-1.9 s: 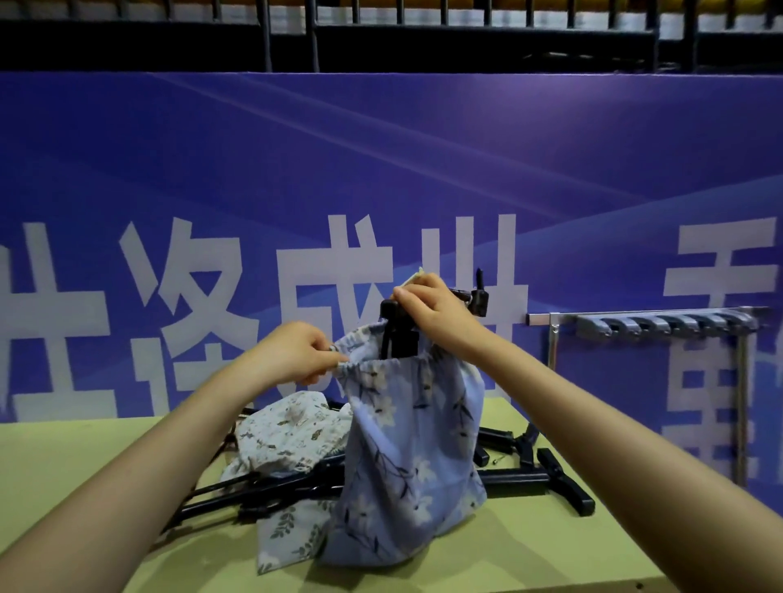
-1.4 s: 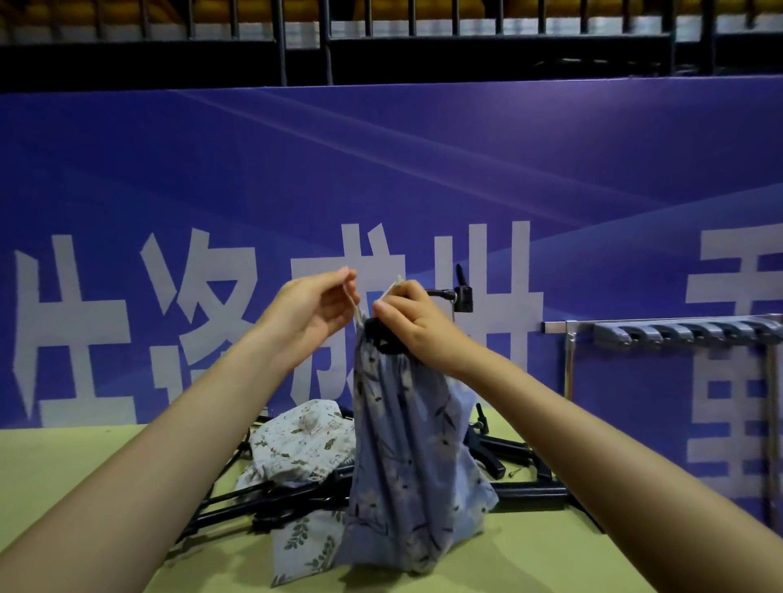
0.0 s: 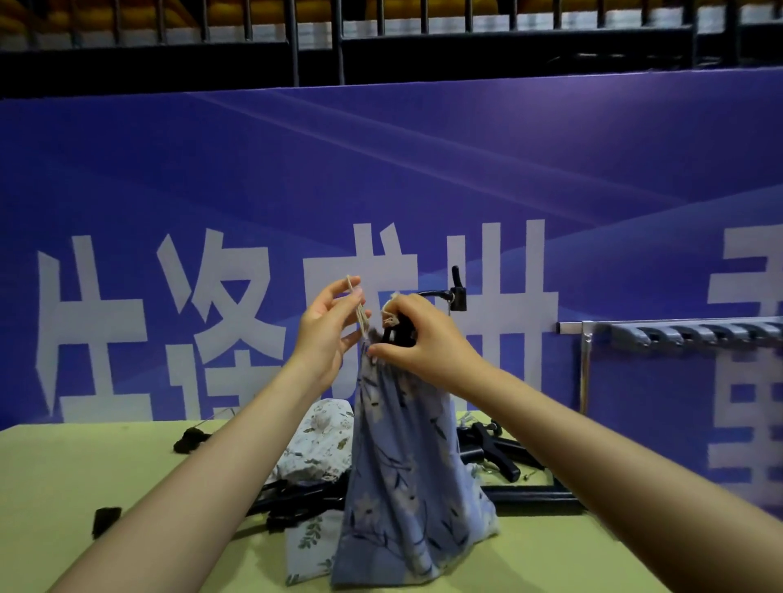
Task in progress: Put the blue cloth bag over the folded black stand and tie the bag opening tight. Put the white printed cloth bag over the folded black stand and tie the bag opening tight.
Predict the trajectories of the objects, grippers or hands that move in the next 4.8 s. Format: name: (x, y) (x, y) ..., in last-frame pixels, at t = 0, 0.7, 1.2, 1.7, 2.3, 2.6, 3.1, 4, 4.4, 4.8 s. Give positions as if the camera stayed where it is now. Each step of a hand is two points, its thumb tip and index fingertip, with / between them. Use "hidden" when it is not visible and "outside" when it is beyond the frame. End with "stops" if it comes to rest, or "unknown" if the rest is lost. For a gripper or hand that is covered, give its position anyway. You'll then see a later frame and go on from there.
blue floral drawstring bag: (406, 471) (411, 456) (406, 467) (333, 450) (17, 503) (46, 512) (77, 501) stops
black folded stand with T-handle: (401, 333) (407, 324) (403, 321) (373, 292) (105, 363) (101, 417) (159, 413) (159, 432) stops
white animal-print drawstring bag: (321, 440) (321, 440) (321, 440) (321, 440) (321, 440) (321, 440) (321, 440) (312, 442) (318, 432) (324, 408)
left hand: (358, 291)/(362, 278) (377, 283)/(389, 274) (378, 353)/(383, 356) (351, 326)/(370, 346) (86, 388)/(56, 438) (92, 443)/(62, 469) (144, 426)/(116, 449) (287, 425)/(283, 421) (346, 468)/(340, 470) (308, 354)/(317, 362)
right hand: (367, 345)/(387, 326) (393, 335)/(407, 305) (403, 330)/(415, 302) (386, 310)/(401, 296) (174, 415)/(163, 433) (200, 453)/(189, 464) (225, 465)/(214, 475) (362, 418)/(370, 417) (369, 444)/(375, 448) (363, 390)/(372, 390)

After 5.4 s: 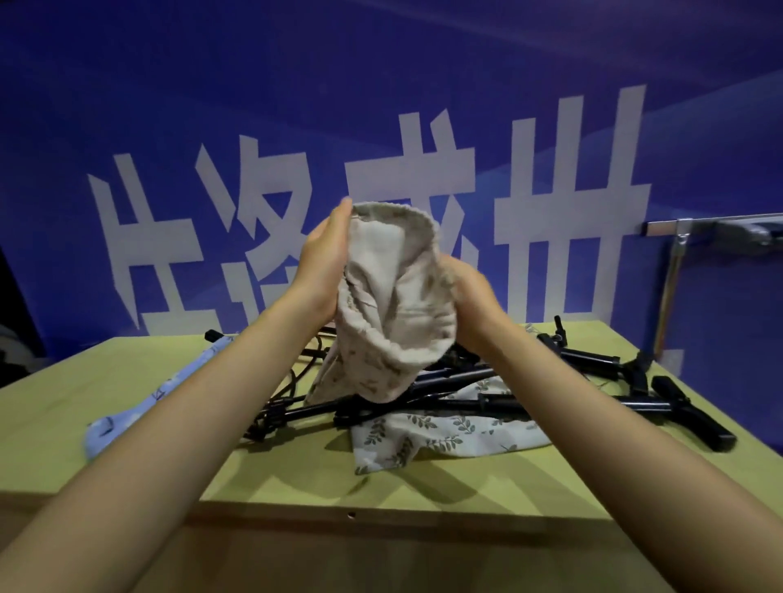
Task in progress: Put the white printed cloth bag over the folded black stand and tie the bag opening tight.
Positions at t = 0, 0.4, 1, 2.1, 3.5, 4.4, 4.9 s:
white animal-print drawstring bag: (389, 312) (490, 411) (529, 505) (536, 519) (485, 518) (521, 460) (572, 460)
left hand: (353, 200)/(370, 217) (451, 274)/(478, 293) (517, 388)/(534, 406) (512, 391)/(527, 410) (448, 393)/(483, 421) (412, 335)/(422, 343) (443, 382)/(444, 396)
right hand: (433, 264)/(422, 277) (551, 341)/(537, 319) (628, 350)/(616, 365) (597, 385)/(594, 382) (490, 500)/(489, 502) (484, 352)/(514, 371) (511, 368)/(516, 365)

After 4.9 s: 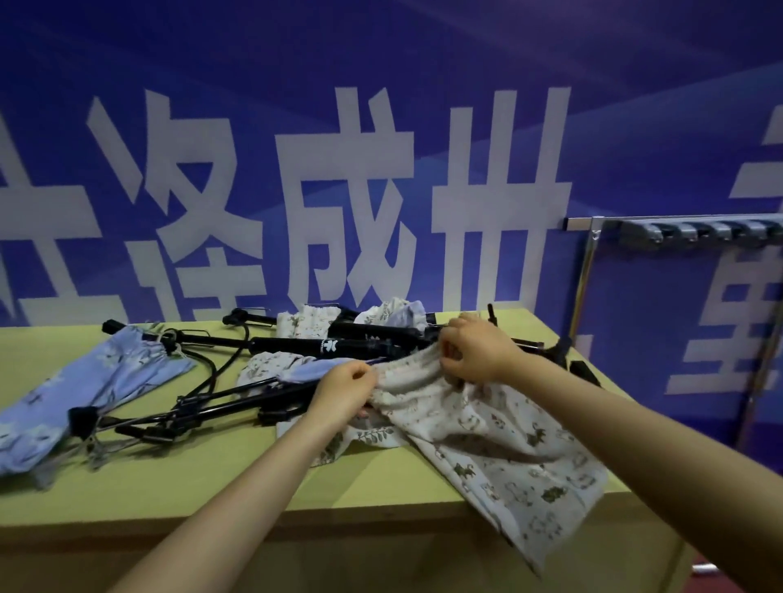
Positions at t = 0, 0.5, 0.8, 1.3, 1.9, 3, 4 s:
white animal-print drawstring bag: (495, 440) (480, 433) stops
black folded stand with white logo: (300, 346) (300, 346) (293, 345) (291, 328) (325, 267) (451, 213) (476, 291)
left hand: (374, 370)/(375, 385) (270, 364)/(274, 382) (283, 361)/(281, 375) (282, 364)/(279, 375) (283, 365)/(276, 381) (269, 181)/(239, 171) (329, 194)/(331, 184)
right hand: (442, 354)/(446, 352) (360, 346)/(361, 342) (356, 358)/(363, 333) (349, 328)/(355, 306) (394, 276)/(392, 284) (561, 239)/(551, 256) (585, 333)/(579, 349)

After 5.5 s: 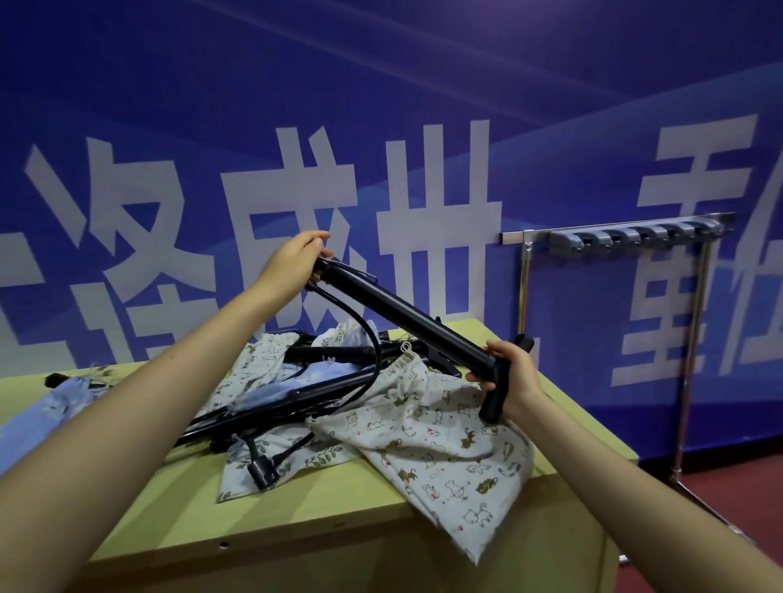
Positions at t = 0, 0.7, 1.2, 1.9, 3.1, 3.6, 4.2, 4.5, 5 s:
black folded stand with white logo: (410, 318) (379, 284) (303, 259) (167, 257) (128, 245) (176, 259) (200, 264) (208, 241) (226, 281)
left hand: (316, 236)/(330, 232) (308, 236)/(269, 229) (288, 227)/(304, 229) (232, 283)/(229, 266) (173, 255)/(184, 258) (202, 268)/(219, 276) (249, 279)/(240, 289) (256, 260)/(258, 282) (288, 285)/(293, 301)
right hand: (481, 346)/(482, 355) (460, 309)/(450, 324) (416, 289)/(400, 314) (276, 360)/(262, 367) (265, 336)/(254, 337) (282, 361)/(261, 338) (297, 364)/(275, 361) (301, 355)/(288, 369) (339, 349)/(341, 342)

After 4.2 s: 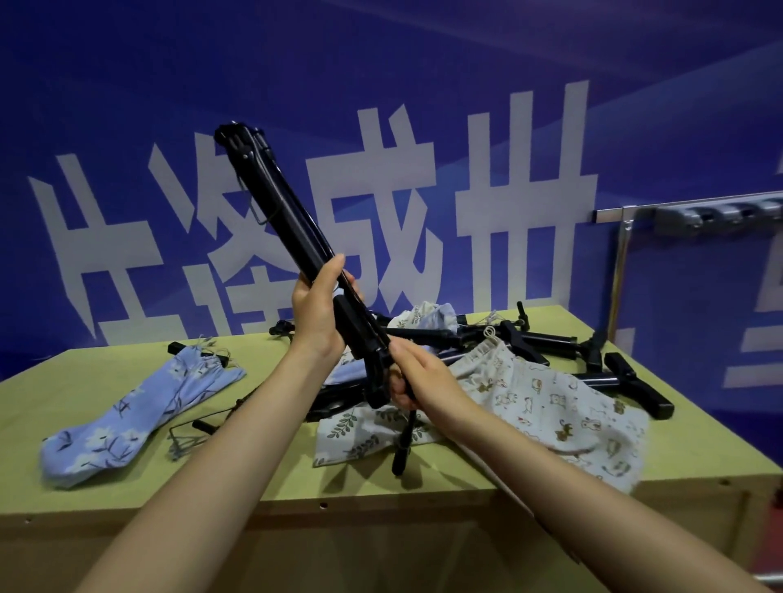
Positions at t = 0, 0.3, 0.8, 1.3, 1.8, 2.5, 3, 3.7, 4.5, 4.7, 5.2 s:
white animal-print drawstring bag: (544, 410) (544, 410) (544, 410) (544, 410) (544, 410) (544, 410) (544, 410) (544, 410) (533, 420) (532, 420) (544, 425)
black folded stand with white logo: (303, 245) (312, 222) (326, 261) (326, 261) (339, 273) (379, 248) (431, 288) (531, 329) (574, 369) (575, 377) (583, 388)
left hand: (346, 258)/(338, 268) (355, 240)/(357, 261) (384, 265)/(387, 280) (370, 263)/(388, 288) (363, 264)/(389, 284) (333, 226)/(351, 233) (385, 259)/(406, 267) (435, 337)/(437, 345) (449, 385)/(442, 390) (433, 381)/(439, 376) (466, 376)/(452, 389)
right hand: (390, 343)/(368, 339) (397, 334)/(381, 347) (433, 329)/(431, 323) (438, 333)/(427, 343) (453, 334)/(443, 344) (431, 275)/(445, 264) (440, 302)/(459, 314) (512, 297)/(499, 324) (535, 293)/(531, 331) (533, 302)/(534, 325) (531, 322)/(530, 339)

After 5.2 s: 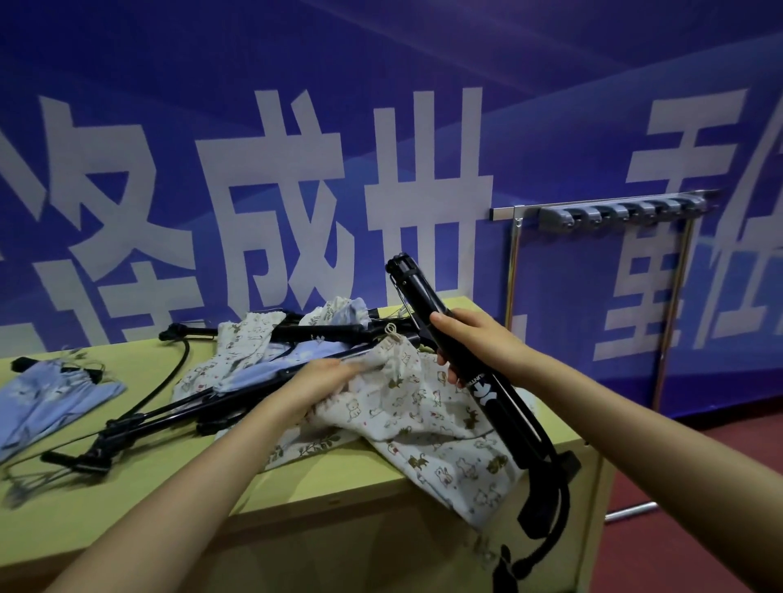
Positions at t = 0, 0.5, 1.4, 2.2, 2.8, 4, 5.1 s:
white animal-print drawstring bag: (422, 416) (203, 235) (127, 412) (183, 381) (195, 404) (242, 405) (285, 407)
black folded stand with white logo: (475, 373) (439, 291) (420, 400) (402, 382) (400, 377) (364, 330) (391, 386)
left hand: (372, 371)/(359, 384) (240, 125)/(245, 145) (276, 300)/(297, 310) (259, 309)/(264, 300) (255, 329)/(267, 341) (309, 351)/(321, 369) (366, 390)/(350, 402)
right hand: (428, 314)/(429, 330) (396, 229)/(392, 247) (347, 371)/(354, 377) (333, 393)/(330, 365) (329, 378)/(321, 349) (327, 368)/(329, 344) (444, 323)/(479, 334)

